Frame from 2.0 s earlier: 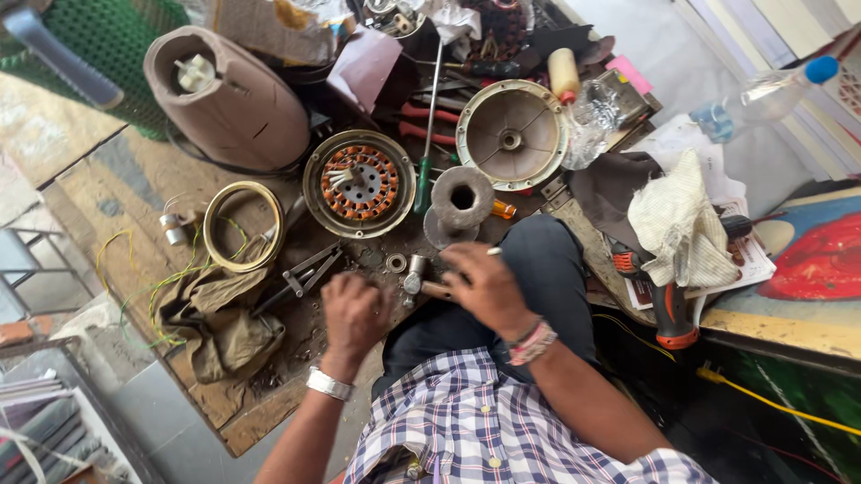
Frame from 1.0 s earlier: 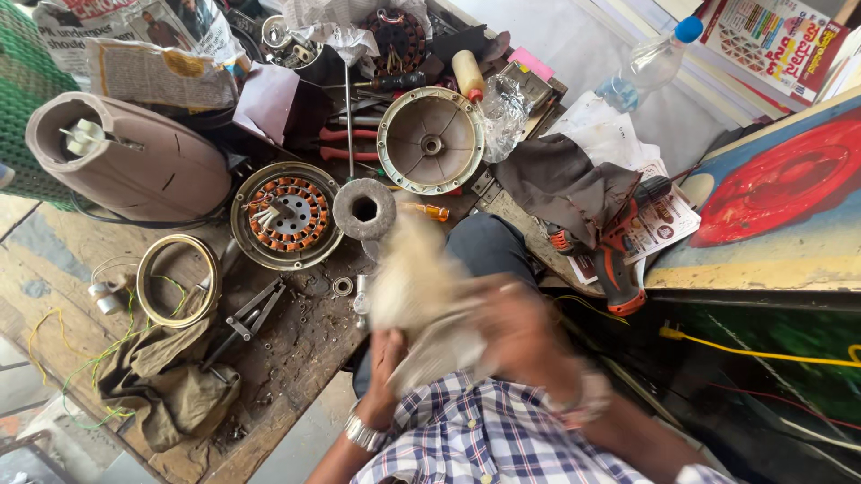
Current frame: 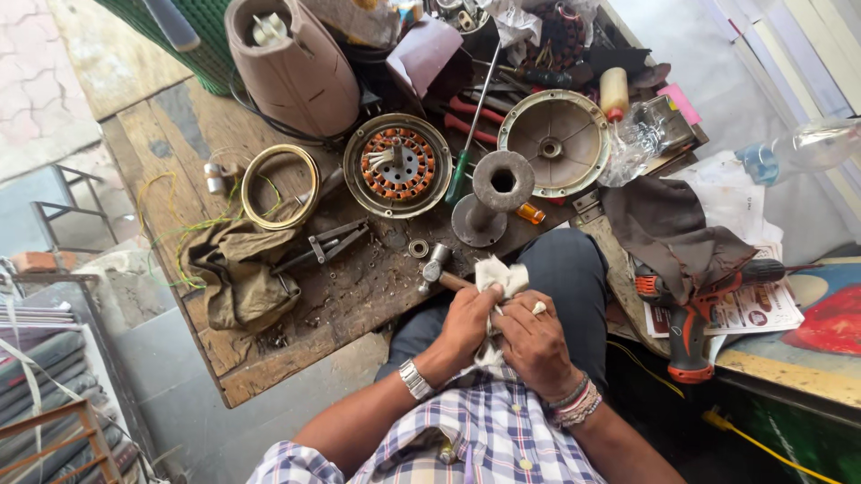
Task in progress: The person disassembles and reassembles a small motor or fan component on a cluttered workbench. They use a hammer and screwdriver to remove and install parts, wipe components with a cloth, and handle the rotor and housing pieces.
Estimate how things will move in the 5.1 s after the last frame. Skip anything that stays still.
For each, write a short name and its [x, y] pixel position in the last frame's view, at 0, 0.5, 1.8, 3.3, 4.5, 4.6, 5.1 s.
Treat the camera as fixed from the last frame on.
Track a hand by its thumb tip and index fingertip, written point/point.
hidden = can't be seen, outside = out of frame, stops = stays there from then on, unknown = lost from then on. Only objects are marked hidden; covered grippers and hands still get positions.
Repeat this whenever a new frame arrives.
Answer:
off-white rag: [498, 298] [780, 258] [790, 284] stops
khaki cloth: [242, 277] [242, 277] [246, 257] [311, 224] [373, 305] [362, 320] [334, 333]
round fan motor cover: [552, 144] [552, 144] [536, 156] [528, 156] stops
left hand: [499, 287]/[510, 302] [478, 242]/[462, 208] [308, 235]/[294, 221] [271, 225]/[268, 207] [331, 338]/[344, 319] [317, 346]/[331, 330] [365, 330]/[358, 316]
right hand: [504, 333]/[498, 318] [727, 273]/[731, 245] [634, 185]/[617, 174] [518, 275]/[524, 255] [439, 338]/[433, 324] [436, 284]/[434, 273] [414, 256]/[416, 240]

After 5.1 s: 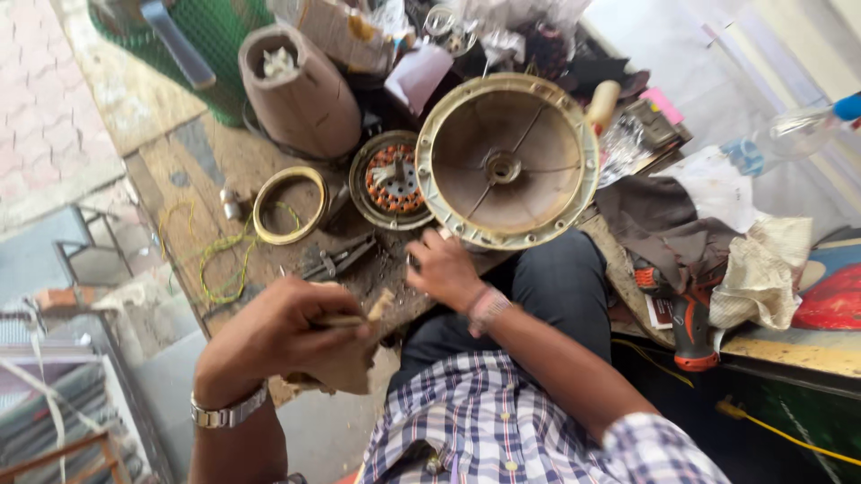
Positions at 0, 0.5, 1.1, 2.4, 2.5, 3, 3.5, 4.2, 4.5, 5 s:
khaki cloth: [336, 347] [468, 275] [453, 213] [459, 215] [457, 218] [446, 222] [449, 221] [442, 223] [444, 225] [447, 230]
wooden-handled hammer: [493, 299] [493, 299] [493, 299] [493, 299] [493, 299] [493, 299] [493, 299] [493, 299] [493, 299] [484, 282]
small ball bearing: hidden hidden [577, 156] hidden hidden hidden [557, 144] [521, 163] [505, 171] [505, 171]
left hand: [366, 337]/[359, 325] [482, 195]/[485, 184] [479, 101]/[466, 90] [473, 114]/[463, 86] [469, 113]/[458, 89] [460, 114]/[447, 91] [444, 98]/[442, 82] [446, 93]/[438, 72] [459, 100]/[441, 81] [461, 138]/[457, 83]
right hand: [412, 270]/[414, 254] [595, 241]/[601, 219] [553, 170]/[544, 154] [522, 148]/[533, 120] [524, 155]/[528, 139] [515, 203]/[506, 187] [545, 168]/[531, 124] [509, 179]/[490, 158] [514, 183]/[498, 148] [493, 303]/[485, 273]

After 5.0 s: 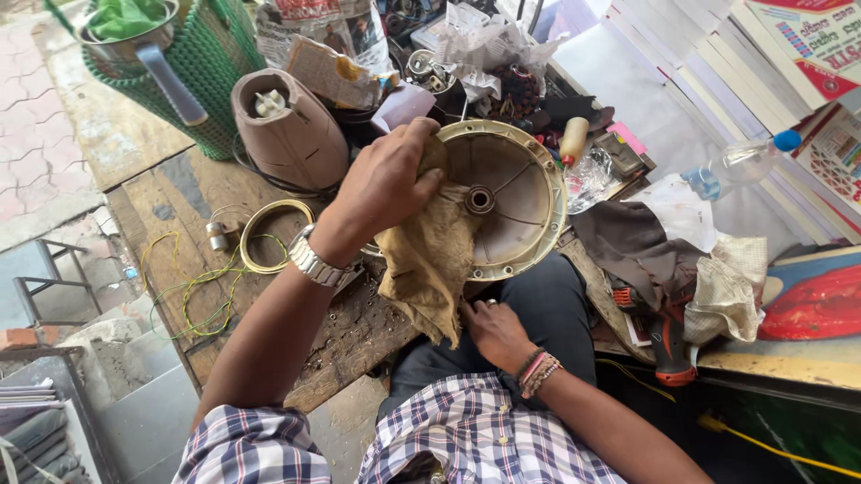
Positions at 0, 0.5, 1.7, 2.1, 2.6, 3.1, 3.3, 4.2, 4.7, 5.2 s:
khaki cloth: [428, 259] [428, 247] [422, 258] [425, 258] [420, 264] [422, 265] [422, 262] [423, 258] [363, 344] [393, 341]
round fan motor cover: [480, 200] [483, 198] [482, 204] [482, 201] [478, 206] [480, 207] [479, 204] [466, 200] [383, 310] [418, 301]
wooden-handled hammer: [465, 309] [623, 344] [611, 190] [717, 129] [754, 121] [721, 133] [529, 211] [630, 330] [568, 255] [570, 260]
small ball bearing: [480, 199] [480, 199] [480, 199] [480, 199] [480, 199] [480, 199] [478, 200] [466, 202] [386, 307] [418, 299]
left hand: [438, 175]/[433, 126] [441, 171]/[440, 125] [441, 173]/[441, 128] [441, 173]/[437, 131] [439, 178]/[435, 135] [442, 176]/[439, 135] [440, 175]/[438, 132] [413, 177]/[398, 124] [331, 296]/[313, 268] [372, 296]/[358, 274]
right hand: [475, 329]/[466, 300] [649, 379]/[639, 337] [587, 242]/[584, 171] [668, 237]/[673, 173] [685, 215]/[720, 120] [653, 227]/[679, 125] [555, 256]/[528, 194] [666, 374]/[662, 321] [575, 275]/[583, 255] [443, 330]/[438, 313]

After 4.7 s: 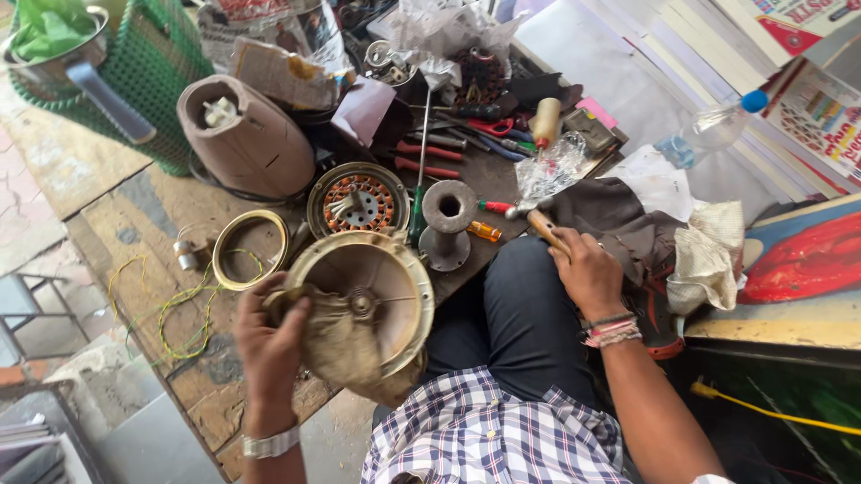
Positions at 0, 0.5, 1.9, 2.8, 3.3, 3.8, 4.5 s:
khaki cloth: [343, 343] [371, 335] [365, 275] [373, 258] [374, 255] [379, 273] [377, 269]
round fan motor cover: [361, 307] [397, 293] [409, 315] [402, 301] [403, 300] [410, 319] [414, 310]
small ball bearing: [362, 304] [397, 291] [411, 313] hidden hidden hidden hidden
left hand: [305, 298]/[283, 272] [349, 294]/[332, 273] [397, 314]/[391, 307] [390, 301]/[385, 304] [394, 299]/[389, 305] [408, 331]/[405, 318] [417, 317]/[407, 319]
right hand: [552, 251]/[558, 230] [425, 319]/[419, 303] [430, 335]/[427, 300] [426, 323]/[423, 291] [428, 324]/[425, 295] [426, 336]/[424, 292] [436, 325]/[432, 292]

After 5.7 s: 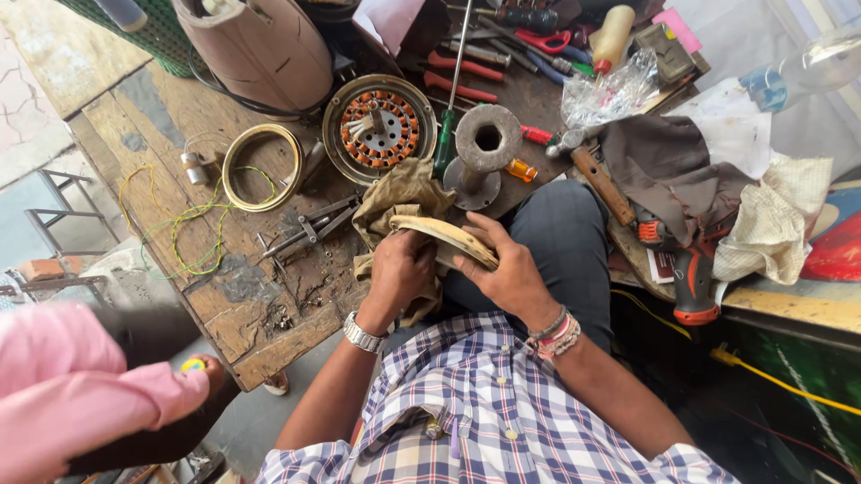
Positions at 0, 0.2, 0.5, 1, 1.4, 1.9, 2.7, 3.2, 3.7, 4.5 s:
khaki cloth: [398, 208] [398, 209] [401, 213] [359, 254] [325, 266] [308, 282] stops
round fan motor cover: [444, 243] [434, 245] [431, 252] [473, 232] [464, 242] [465, 238] [445, 277] [423, 277] [401, 252] [416, 267]
left hand: [431, 244]/[431, 233] [431, 238]/[426, 230] [426, 242]/[420, 232] [287, 251]/[277, 248] [250, 276]/[233, 255] [452, 280]/[458, 230] [399, 296]/[449, 286] [358, 257]/[424, 282] [329, 248]/[406, 271] [346, 267]/[424, 280]
right hand: [459, 259]/[468, 219] [461, 264]/[458, 223] [465, 269]/[460, 234] [505, 239]/[507, 217] [498, 246]/[498, 219] [484, 254]/[490, 222] [453, 314]/[453, 215] [458, 274]/[444, 292] [455, 311]/[448, 236] [438, 324]/[434, 211]

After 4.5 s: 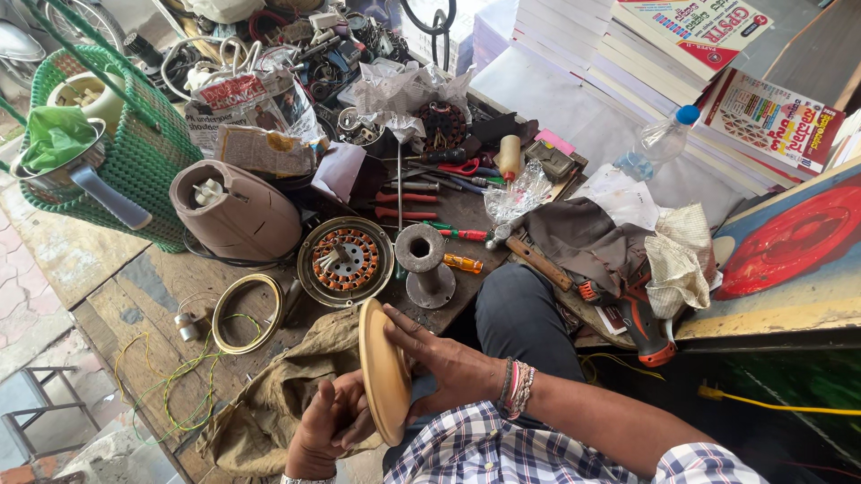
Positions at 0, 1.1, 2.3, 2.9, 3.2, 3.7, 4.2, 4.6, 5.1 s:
khaki cloth: [280, 390] [280, 390] [280, 390] [280, 390] [280, 390] [280, 390] [315, 365] [294, 371] [390, 377]
round fan motor cover: [383, 371] [386, 360] [402, 341] [418, 352] [414, 347] [456, 355] [493, 219] [459, 218] [459, 218]
small ball bearing: hidden hidden hidden hidden hidden hidden [492, 223] [458, 222] [458, 222]
left hand: [319, 384]/[395, 383] [322, 361]/[394, 360] [385, 368]/[416, 331] [428, 391]/[426, 340] [442, 394]/[421, 339] [454, 409]/[446, 353] [344, 399]/[311, 347] [268, 392]/[269, 367] [433, 407]/[430, 367]
right hand: [413, 422]/[387, 317] [461, 340]/[437, 406] [422, 407]/[435, 328] [438, 398]/[445, 330] [443, 389]/[444, 336] [506, 350]/[498, 328] [524, 234]/[525, 221] [508, 272]/[524, 239] [422, 399]/[399, 352]

